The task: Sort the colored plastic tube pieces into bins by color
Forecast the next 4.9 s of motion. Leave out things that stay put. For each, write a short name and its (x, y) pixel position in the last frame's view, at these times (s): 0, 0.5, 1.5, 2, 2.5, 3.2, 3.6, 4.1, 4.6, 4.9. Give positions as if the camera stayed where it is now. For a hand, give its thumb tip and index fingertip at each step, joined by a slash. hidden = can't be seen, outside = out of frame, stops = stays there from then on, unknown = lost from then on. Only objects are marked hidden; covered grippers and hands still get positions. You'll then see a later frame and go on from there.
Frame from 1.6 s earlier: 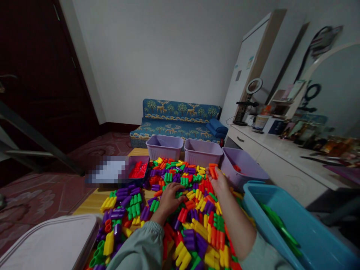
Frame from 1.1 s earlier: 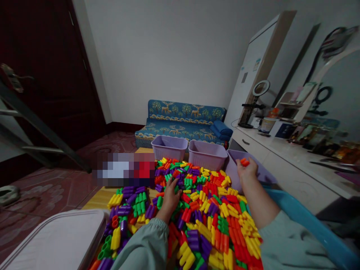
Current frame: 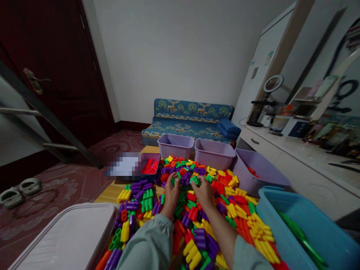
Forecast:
green tube piece: (195, 181) (217, 181) hidden hidden hidden hidden hidden hidden hidden hidden
red tube piece: hidden hidden hidden hidden hidden hidden (230, 186) (214, 187) (195, 187) (188, 193)
left hand: (177, 178)/(176, 172) (181, 187)/(180, 173) (183, 184)/(181, 177) (185, 185)/(182, 178) (185, 185)/(182, 179) (185, 186)/(183, 179) (185, 186)/(183, 179) (185, 186)/(186, 177) (195, 192)/(195, 180) (189, 186)/(190, 186)
right hand: (192, 181)/(195, 178) (225, 178)/(225, 178) (230, 194)/(234, 190) (209, 189)/(213, 182) (234, 215)/(244, 205) (228, 185)/(232, 182) (226, 185)/(226, 182) (214, 190)/(212, 182) (198, 193)/(193, 185) (224, 186)/(222, 178)

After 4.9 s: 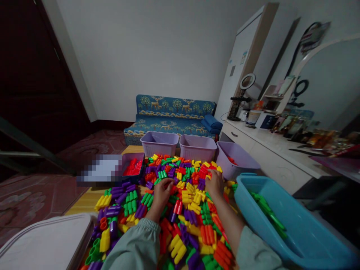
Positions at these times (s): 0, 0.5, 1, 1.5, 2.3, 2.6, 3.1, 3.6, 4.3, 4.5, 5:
red tube piece: (173, 190) (167, 183) (164, 184) (145, 167) hidden hidden hidden hidden hidden hidden hidden
red tube piece: hidden (200, 173) (166, 178) (146, 161) hidden hidden hidden hidden hidden hidden hidden
bunch of green tube pieces: hidden hidden hidden hidden hidden hidden (159, 186) (166, 188) (169, 187) (172, 185) (173, 182)
left hand: (174, 182)/(175, 182) (156, 173)/(168, 172) (158, 175)/(165, 171) (143, 160)/(143, 158) (165, 191)/(164, 178) (162, 188)/(160, 179) (157, 184)/(157, 178) (163, 186)/(163, 178) (165, 188)/(164, 180) (167, 192)/(167, 183) (168, 182)/(168, 179)
right hand: (207, 178)/(206, 171) (199, 175)/(196, 171) (181, 173)/(179, 171) (182, 173)/(180, 173) (180, 176)/(178, 175) (173, 183)/(172, 180) (164, 201)/(160, 193) (169, 193)/(168, 189) (170, 189)/(170, 186) (173, 185)/(173, 182) (173, 185)/(174, 178)

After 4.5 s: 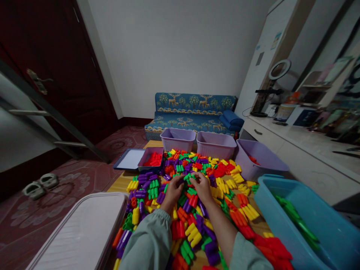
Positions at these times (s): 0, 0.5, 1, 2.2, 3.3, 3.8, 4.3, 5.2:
bunch of green tube pieces: (190, 178) (190, 176) (194, 176) (283, 186) hidden hidden hidden hidden
left hand: (185, 184)/(185, 176) (186, 176)/(186, 173) (185, 173)/(187, 170) (193, 184)/(192, 173) (179, 175)/(183, 164) (180, 171)/(180, 171) (176, 183)/(181, 175) (180, 184)/(182, 177)

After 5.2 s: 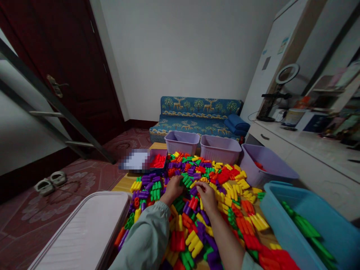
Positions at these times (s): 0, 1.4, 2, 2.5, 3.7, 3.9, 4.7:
bunch of green tube pieces: (186, 181) (190, 185) (189, 185) (192, 190) (204, 183) (221, 181) (301, 205)
left hand: (183, 188)/(185, 180) (190, 182)/(193, 181) (183, 174)/(192, 175) (192, 179)/(195, 179) (192, 180)/(196, 187) (193, 182)/(195, 190) (196, 188)/(196, 186)
right hand: (198, 186)/(195, 184) (192, 188)/(190, 180) (189, 191)/(186, 186) (196, 195)/(186, 184) (205, 183)/(204, 177) (222, 180)/(223, 176) (303, 203)/(304, 196)

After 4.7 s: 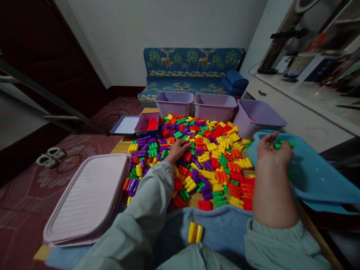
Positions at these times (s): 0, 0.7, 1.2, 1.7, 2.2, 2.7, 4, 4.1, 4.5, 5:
bunch of purple tube pieces: hidden (199, 151) (197, 162) (197, 148) (201, 143) (196, 146) (194, 147) (196, 146) (193, 142) (187, 145)
left hand: (191, 144)/(191, 143) (189, 145)/(191, 143) (189, 145)/(190, 143) (185, 146)/(185, 146) (184, 155)/(185, 145) (191, 149)/(192, 141) (189, 145)/(188, 144) (187, 144)/(187, 141) (186, 144)/(186, 136) (193, 149)/(191, 139)
right hand: (286, 143)/(289, 137) (199, 153)/(196, 146) (197, 164)/(195, 159) (195, 149)/(193, 149) (199, 144)/(198, 143) (194, 146)/(195, 142) (199, 145)/(198, 141) (200, 145)/(200, 140) (196, 144)/(198, 142) (197, 137)/(186, 139)

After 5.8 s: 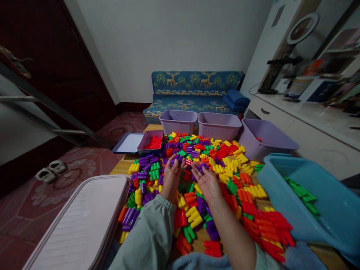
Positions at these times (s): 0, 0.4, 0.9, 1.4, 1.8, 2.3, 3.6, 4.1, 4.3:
bunch of purple tube pieces: (177, 160) (187, 164) (191, 169) (181, 164) (179, 164) (182, 163) hidden hidden hidden
yellow tube pieces: hidden hidden hidden hidden hidden (203, 154) (205, 172) (205, 170) (213, 168)
left hand: (178, 160)/(177, 154) (183, 162)/(183, 154) (192, 166)/(193, 157) (184, 161)/(184, 156) (181, 160)/(178, 155) (186, 166)/(184, 156) (192, 170)/(193, 165) (199, 179)/(203, 176) (202, 187)/(205, 177)
right hand: (202, 166)/(202, 165) (195, 167)/(193, 161) (194, 166)/(192, 159) unknown

